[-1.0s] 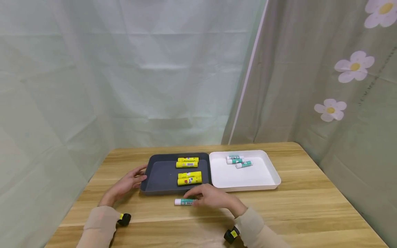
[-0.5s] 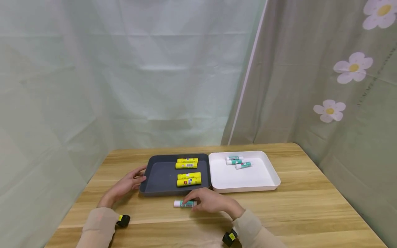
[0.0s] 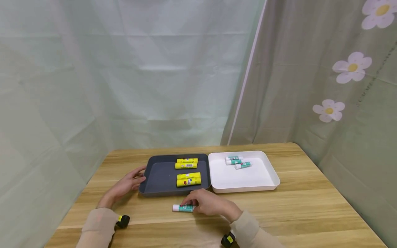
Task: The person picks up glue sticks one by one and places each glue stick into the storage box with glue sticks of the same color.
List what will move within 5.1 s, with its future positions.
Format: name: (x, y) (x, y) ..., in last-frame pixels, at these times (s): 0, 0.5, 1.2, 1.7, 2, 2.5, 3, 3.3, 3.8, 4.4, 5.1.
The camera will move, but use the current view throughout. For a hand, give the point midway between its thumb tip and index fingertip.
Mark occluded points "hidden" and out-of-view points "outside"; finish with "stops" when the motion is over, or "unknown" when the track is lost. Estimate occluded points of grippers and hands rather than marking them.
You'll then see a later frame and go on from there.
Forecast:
green and white glue stick: (184, 208) (186, 212) (186, 212) (188, 206) (191, 202) (198, 193) (205, 185) (212, 178) (222, 170) (226, 164) (233, 158)
right hand: (180, 210) (182, 212) (180, 213) (182, 209) (185, 204) (191, 194) (198, 186) (206, 179) (216, 171) (222, 166) (228, 159)

